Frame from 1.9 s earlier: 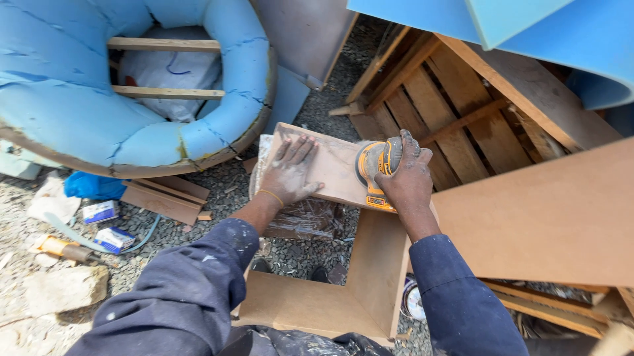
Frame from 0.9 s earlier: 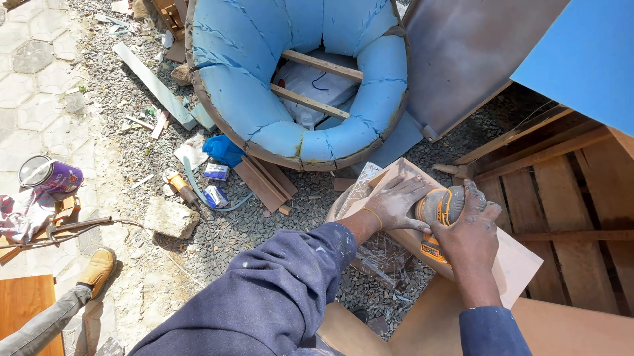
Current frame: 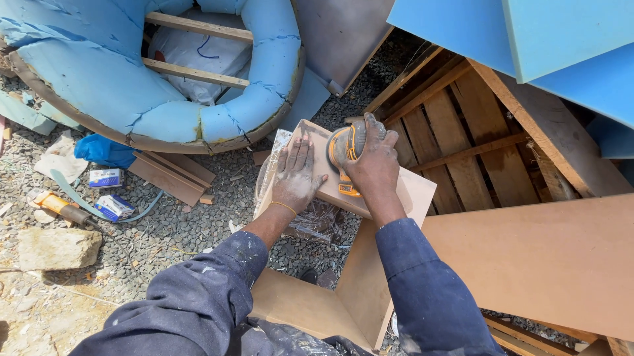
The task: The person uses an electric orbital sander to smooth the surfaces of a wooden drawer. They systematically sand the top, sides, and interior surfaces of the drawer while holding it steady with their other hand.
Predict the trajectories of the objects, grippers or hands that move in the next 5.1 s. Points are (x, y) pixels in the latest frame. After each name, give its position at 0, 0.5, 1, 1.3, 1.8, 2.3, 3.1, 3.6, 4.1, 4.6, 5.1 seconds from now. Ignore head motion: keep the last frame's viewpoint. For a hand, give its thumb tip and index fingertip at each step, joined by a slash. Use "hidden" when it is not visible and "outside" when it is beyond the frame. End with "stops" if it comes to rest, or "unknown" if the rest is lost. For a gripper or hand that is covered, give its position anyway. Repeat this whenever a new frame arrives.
yellow and black orbital sander: (348, 153) (375, 160) (355, 155) (325, 132) (320, 121) (331, 125) (336, 142) (312, 141) (314, 124) (311, 114) (364, 152)
wooden drawer box: (347, 227) (347, 226) (346, 228) (340, 224) (336, 224) (336, 224) (337, 225) (334, 225) (328, 227) (330, 223) (336, 224)
left hand: (328, 178)/(311, 145) (333, 188)/(295, 139) (310, 162)/(287, 141) (303, 148)/(288, 141) (291, 140)/(289, 140) (291, 139)/(290, 141) (292, 140)/(291, 141) (292, 141)/(292, 142) (282, 141)/(274, 138) (283, 143)/(272, 139) (298, 134)/(288, 141)
right hand: (347, 163)/(368, 118) (375, 169)/(403, 130) (357, 165)/(380, 120) (327, 142)/(347, 94) (323, 126)/(343, 78) (332, 128)/(356, 82) (338, 152)/(361, 105) (312, 148)/(331, 99) (312, 128)/(340, 78) (313, 118)/(336, 69) (367, 158)/(397, 115)

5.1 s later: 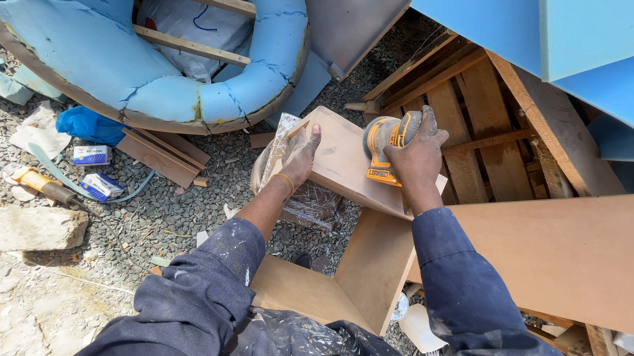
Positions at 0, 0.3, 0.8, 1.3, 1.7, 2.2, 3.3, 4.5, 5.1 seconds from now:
yellow and black orbital sander: (388, 144) (350, 115) (350, 120) (409, 159) (364, 125) (379, 139) (363, 126) (453, 206) (478, 233)
left hand: (320, 122)/(303, 127) (315, 124)/(303, 129) (327, 136)/(303, 130) (323, 165)/(313, 158) (317, 129)/(303, 128) (343, 153)/(311, 135) (311, 123)/(305, 128) (343, 168)/(303, 132) (411, 183)/(395, 154)
right hand: (391, 151)/(426, 108) (354, 124)/(381, 72) (353, 127)/(383, 79) (410, 167)/(443, 127) (369, 134)/(395, 85) (376, 149)/(413, 108) (363, 137)/(387, 87) (453, 211)/(490, 183) (484, 236)/(502, 215)

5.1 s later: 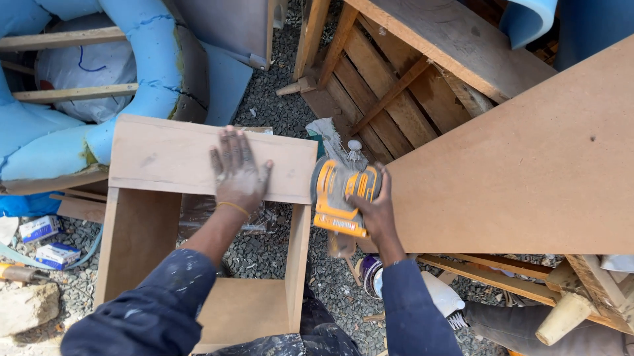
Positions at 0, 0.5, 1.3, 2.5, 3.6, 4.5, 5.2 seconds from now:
yellow and black orbital sander: (343, 195) (341, 191) (337, 232) (328, 207) (173, 221) (236, 211) (234, 206)
wooden drawer box: (208, 222) (215, 207) (214, 215) (193, 219) (204, 250) (200, 251) (190, 256)
left hand: (267, 160)/(237, 134) (296, 136)/(281, 142) (296, 139)/(290, 141) (278, 265)/(269, 262) (112, 218)/(128, 229) (153, 201)/(131, 182) (172, 203)/(153, 177)
right hand: (340, 197)/(375, 163) (347, 188)/(363, 162) (344, 227)/(358, 199) (340, 205)/(349, 169) (175, 239)/(161, 182) (240, 224)/(231, 166) (239, 215)/(236, 152)

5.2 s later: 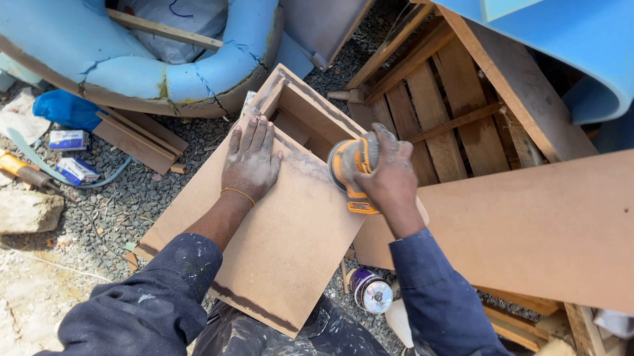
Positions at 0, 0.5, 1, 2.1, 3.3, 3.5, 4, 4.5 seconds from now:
yellow and black orbital sander: (355, 169) (355, 187) (375, 201) (381, 204) (387, 214) (378, 206) (331, 185) (350, 208)
left hand: (281, 152)/(271, 125) (288, 157)/(272, 125) (289, 161)/(293, 138) stops
right hand: (358, 178)/(374, 126) (357, 197)/(379, 152) (378, 211)/(406, 168) (384, 208)/(418, 173) (392, 221)/(421, 185) (380, 215)/(408, 176) (334, 194)/(353, 151) (354, 220)/(376, 179)

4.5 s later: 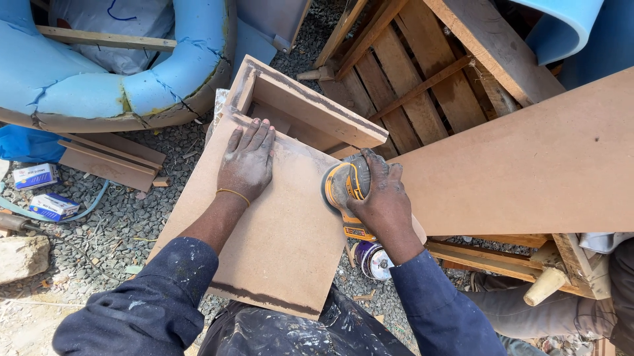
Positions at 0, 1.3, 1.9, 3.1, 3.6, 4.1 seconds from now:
yellow and black orbital sander: (348, 190) (332, 152) (279, 109) (281, 153) (273, 118) (288, 121)
left hand: (270, 152)/(273, 130) (266, 147)/(268, 127) (265, 143)/(247, 109) (278, 142)/(278, 119) (289, 98)/(295, 101) (309, 103)/(313, 104)
right hand: (354, 200)/(367, 157) (336, 155)/(351, 105) (288, 114)/(292, 57) (275, 170)/(288, 106) (262, 128)/(305, 85) (276, 132)/(322, 96)

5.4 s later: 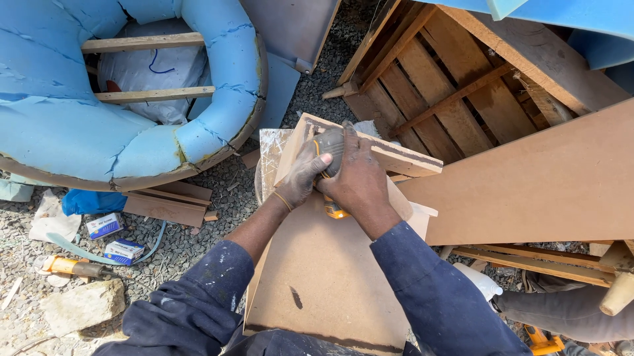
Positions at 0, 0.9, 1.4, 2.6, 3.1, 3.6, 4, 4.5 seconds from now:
yellow and black orbital sander: (331, 163) (346, 186) (417, 223) (460, 207) (448, 192) (355, 188) (305, 245) (314, 297)
left hand: (344, 146)/(347, 126) (369, 170)/(367, 159) (432, 216)/(421, 205) (474, 201)/(463, 189) (470, 183)/(459, 173) (371, 184)/(365, 165) (307, 258)/(301, 224) (310, 247)/(321, 249)
right hand: (319, 177)/(347, 124) (339, 200)/(369, 150) (407, 236)/(439, 190) (450, 221)/(486, 181) (436, 203)/(468, 161) (348, 204)/(367, 151) (301, 275)/(306, 212) (320, 326)/(331, 257)

